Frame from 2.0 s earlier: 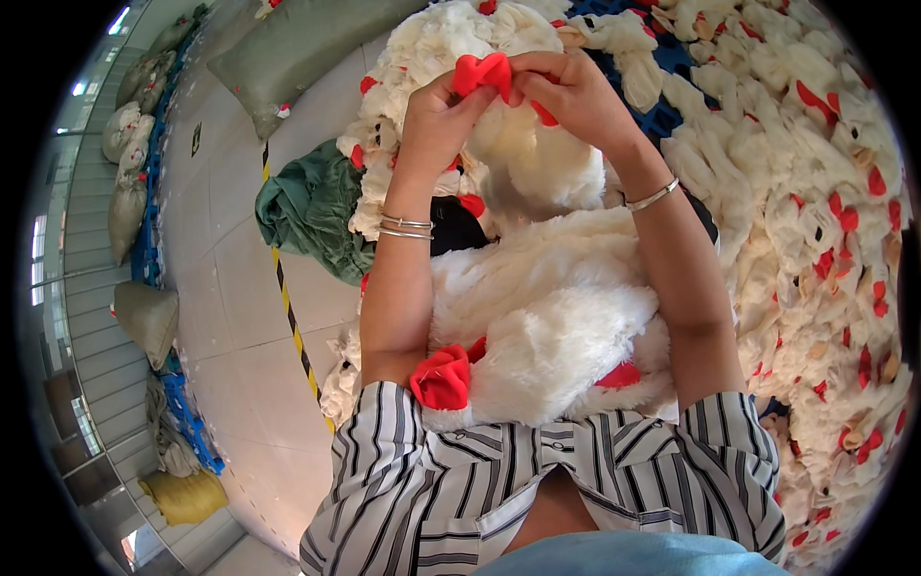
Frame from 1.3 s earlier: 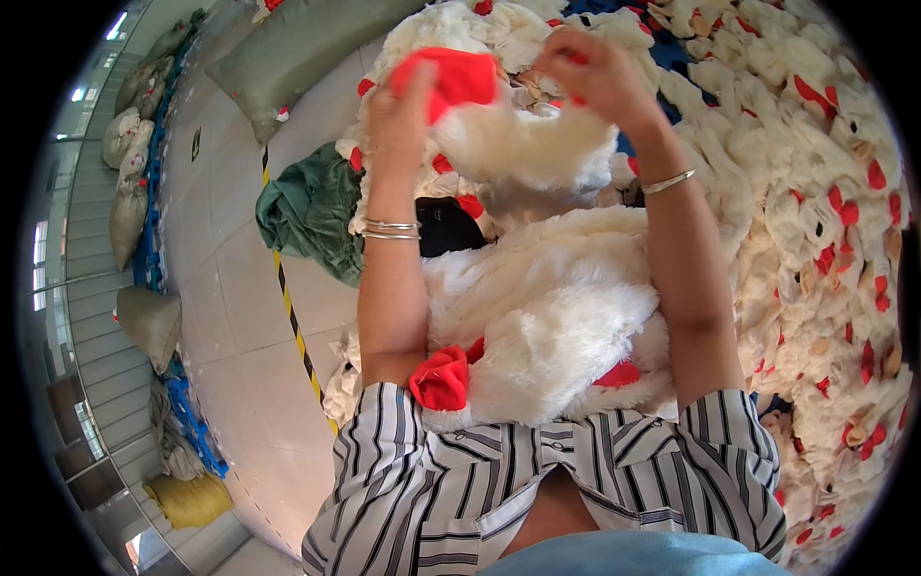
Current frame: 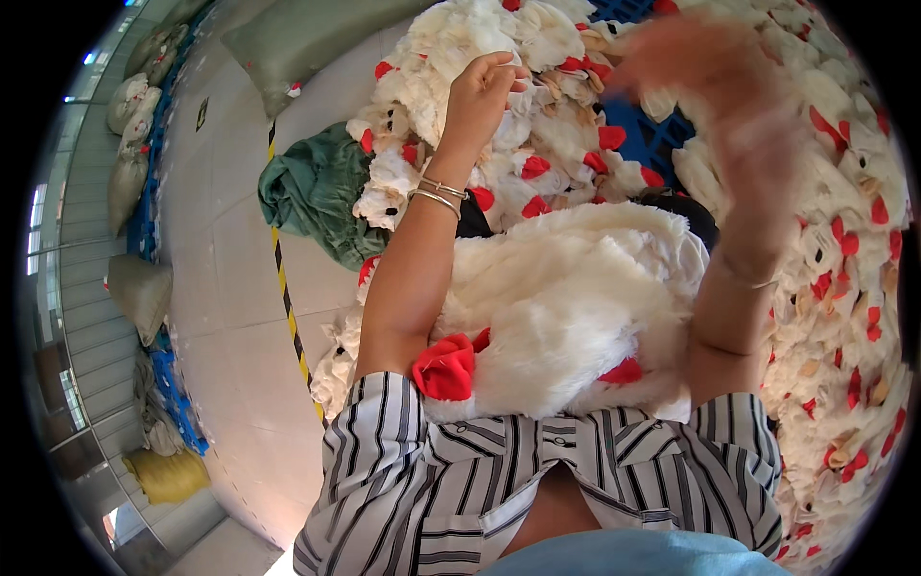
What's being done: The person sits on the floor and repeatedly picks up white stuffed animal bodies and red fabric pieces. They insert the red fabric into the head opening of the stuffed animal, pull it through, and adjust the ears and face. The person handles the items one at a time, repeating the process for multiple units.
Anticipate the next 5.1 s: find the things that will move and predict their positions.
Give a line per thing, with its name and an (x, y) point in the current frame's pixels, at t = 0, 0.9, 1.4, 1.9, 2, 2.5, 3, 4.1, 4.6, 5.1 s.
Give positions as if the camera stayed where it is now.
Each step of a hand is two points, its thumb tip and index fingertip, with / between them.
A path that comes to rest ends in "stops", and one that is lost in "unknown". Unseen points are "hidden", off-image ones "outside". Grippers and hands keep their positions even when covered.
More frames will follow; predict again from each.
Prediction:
white plush lamb skin with red feet: (547, 320) (625, 178) (553, 77) (518, 116) (521, 108) (572, 103) (575, 102) (512, 124) (493, 112) (545, 102)
left hand: (510, 69)/(515, 60) (556, 128)/(571, 122) (468, 60)/(489, 60) (484, 61)/(494, 42) (471, 64)/(479, 43) (437, 62)/(438, 64) (430, 66)/(433, 57) (448, 64)/(468, 75) (440, 69)/(459, 74) (474, 65)/(477, 80)
right hand: (747, 130)/(701, 47) (714, 95)/(724, 64) (651, 36)/(652, 27) (546, 73)/(539, 64) (566, 51)/(559, 52) (655, 24)/(646, 22) (683, 28)/(675, 22) (541, 74)/(538, 77) (519, 119)/(517, 118) (639, 19)/(631, 36)

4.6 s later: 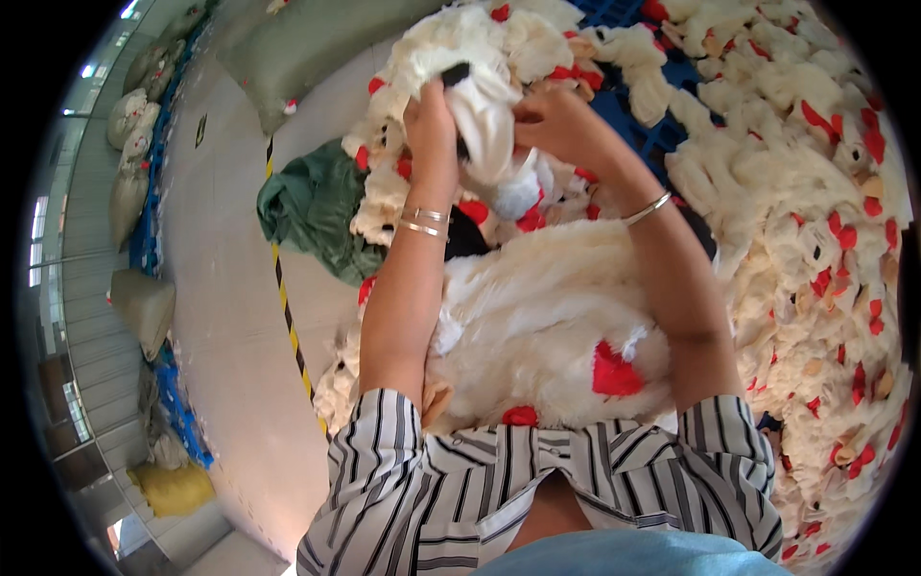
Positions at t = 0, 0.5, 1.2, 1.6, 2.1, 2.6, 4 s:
white plush lamb skin with red feet: (486, 122) (538, 111) (539, 130) (511, 107) (591, 110) (537, 102) (522, 147)
left hand: (434, 80)/(453, 84) (467, 76)/(471, 90) (511, 113)/(511, 104) (420, 66)/(459, 55) (535, 107)/(532, 94) (468, 90)/(468, 74) (489, 86)/(484, 83)
right hand: (511, 129)/(510, 128) (628, 24)/(620, 42) (683, 33)/(635, 10) (548, 120)/(560, 115) (617, 48)/(605, 45) (571, 79)/(559, 59) (549, 85)/(569, 88)

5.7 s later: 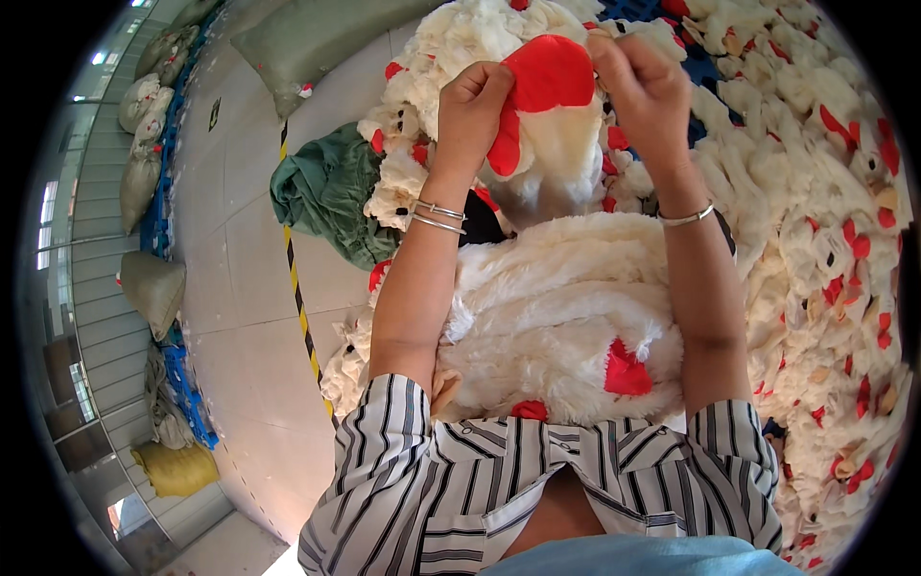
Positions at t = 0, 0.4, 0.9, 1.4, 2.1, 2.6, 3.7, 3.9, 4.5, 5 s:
white plush lamb skin with red feet: (551, 130) (552, 146) (558, 148) (555, 146) (544, 150) (538, 143) (555, 153) (557, 153) (557, 150) (521, 129)
left hand: (510, 70)/(521, 81) (534, 85)/(536, 86) (542, 88)/(541, 90) (537, 89)/(542, 90) (461, 48)/(480, 51) (437, 49)/(456, 48) (530, 87)/(531, 86) (525, 89)/(530, 90) (526, 95)/(523, 102) (472, 51)/(518, 53)
right hand: (576, 53)/(589, 64) (542, 82)/(553, 81) (558, 78)/(553, 81) (585, 54)/(574, 42) (540, 119)/(540, 99) (535, 96)/(552, 92) (562, 83)/(549, 70) (555, 89)/(545, 79) (574, 92)/(588, 94) (504, 176)/(491, 157)

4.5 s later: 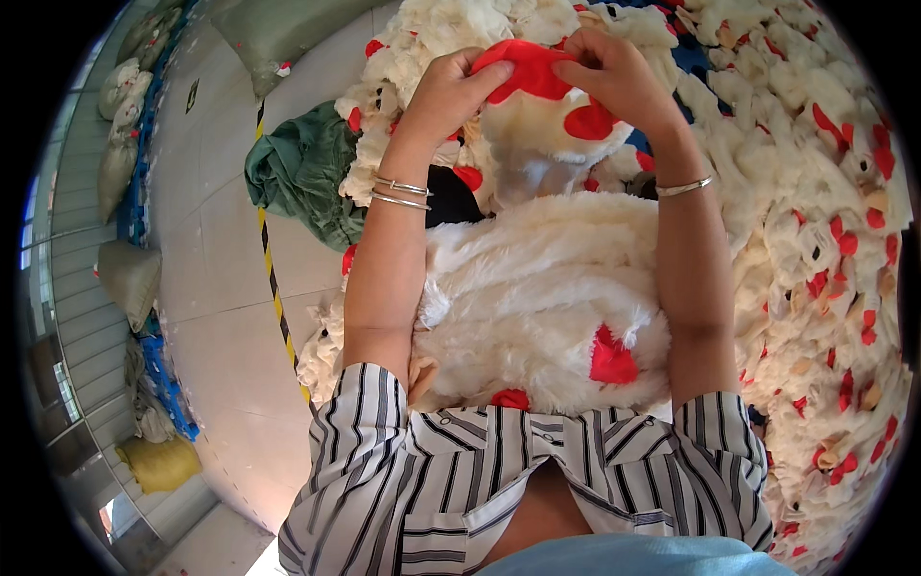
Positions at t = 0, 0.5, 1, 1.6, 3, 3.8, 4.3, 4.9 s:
white plush lamb skin with red feet: (541, 127) (504, 103) hidden hidden hidden hidden hidden hidden
white plush lamb skin with red feet: hidden hidden (563, 226) (557, 231) (557, 70) (520, 89) (570, 92) (551, 88)
left hand: (511, 68)/(507, 77) (456, 19)/(505, 23) (474, 39)/(491, 49) (528, 72)/(532, 81) outside (462, 19)/(486, 18) (534, 48)/(539, 15) (423, 11)/(442, 10)
right hand: (562, 68)/(576, 70) (484, 153)/(471, 133) (690, 28)/(675, 16) (486, 239)/(497, 232) (604, 13)/(596, 18) (560, 72)/(548, 23) (622, 8)/(610, 7) (665, 2)/(645, 8)

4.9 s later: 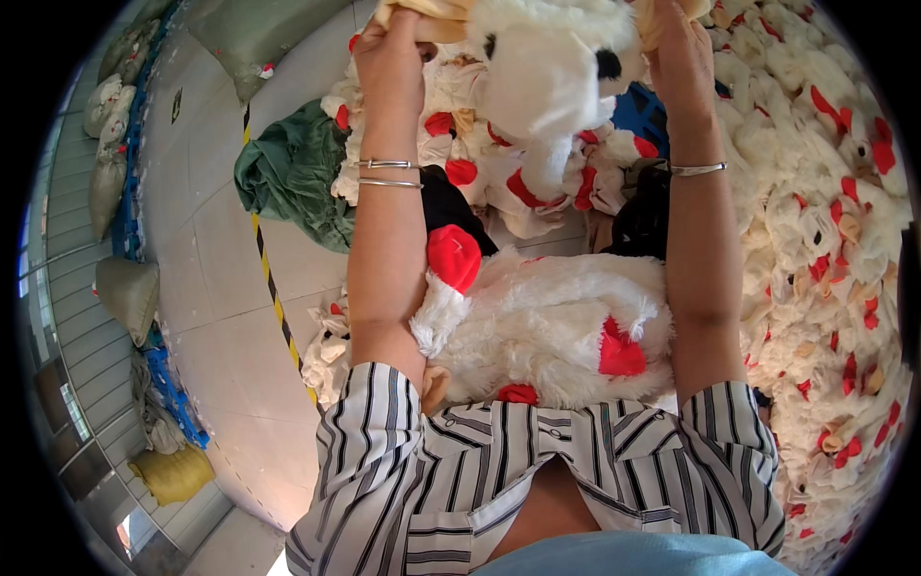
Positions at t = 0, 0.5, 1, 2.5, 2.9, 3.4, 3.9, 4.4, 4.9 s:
white plush lamb skin with red feet: (547, 84) (545, 77) (517, 82) (510, 96) (509, 96) (519, 97) (577, 105) (556, 58) (576, 77)
left hand: (404, 6)/(425, 4) (377, 17)/(383, 11) (363, 35)/(373, 28) (418, 2)/outside (405, 6)/(435, 1) (463, 4)/(488, 25) (560, 85)/(544, 82) (472, 13)/(483, 15) (524, 58)/(520, 53)
right hand: outside outside outside (555, 34)/(551, 46) (545, 52)/(537, 54) (527, 81)/(516, 93) (665, 6)/(642, 14) (593, 27)/(585, 35) (628, 13)/(601, 16)

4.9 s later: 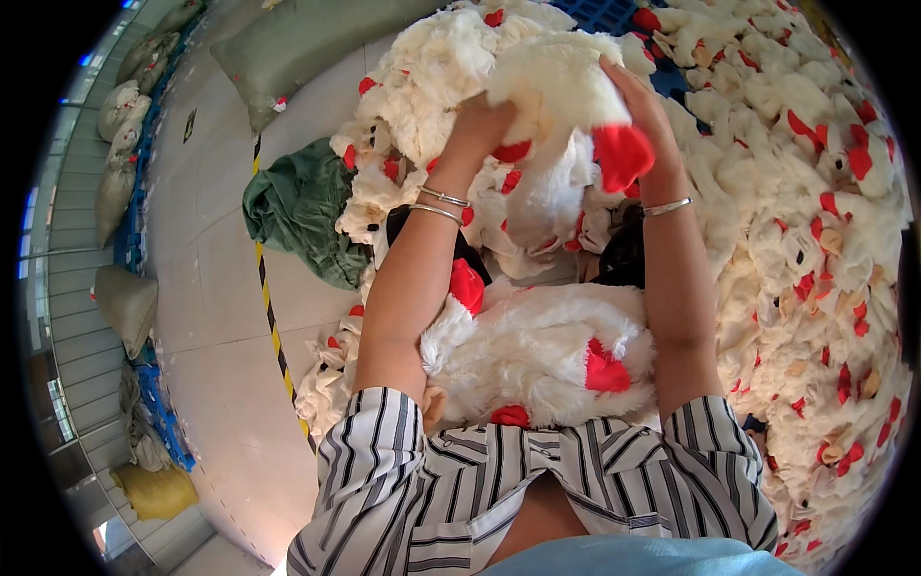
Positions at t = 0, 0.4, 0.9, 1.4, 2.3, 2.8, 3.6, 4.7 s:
white plush lamb skin with red feet: (561, 122) (540, 139) (544, 153) (535, 153) (534, 141) (527, 184) (524, 170) (529, 159)
left hand: (517, 107)/(514, 102) (514, 92)/(497, 64) (539, 105)/(539, 95) (523, 85)/(519, 83) (493, 79)/(496, 75) (495, 72)/(500, 59) (509, 84)/(513, 76) (493, 76)/(494, 80)
right hand: (606, 63)/(584, 67) (597, 69)/(580, 62) (585, 72)/(554, 59) (544, 96)/(538, 81) (574, 93)/(566, 66) (514, 125)/(517, 102) (523, 105)/(540, 86) (558, 90)/(561, 80)

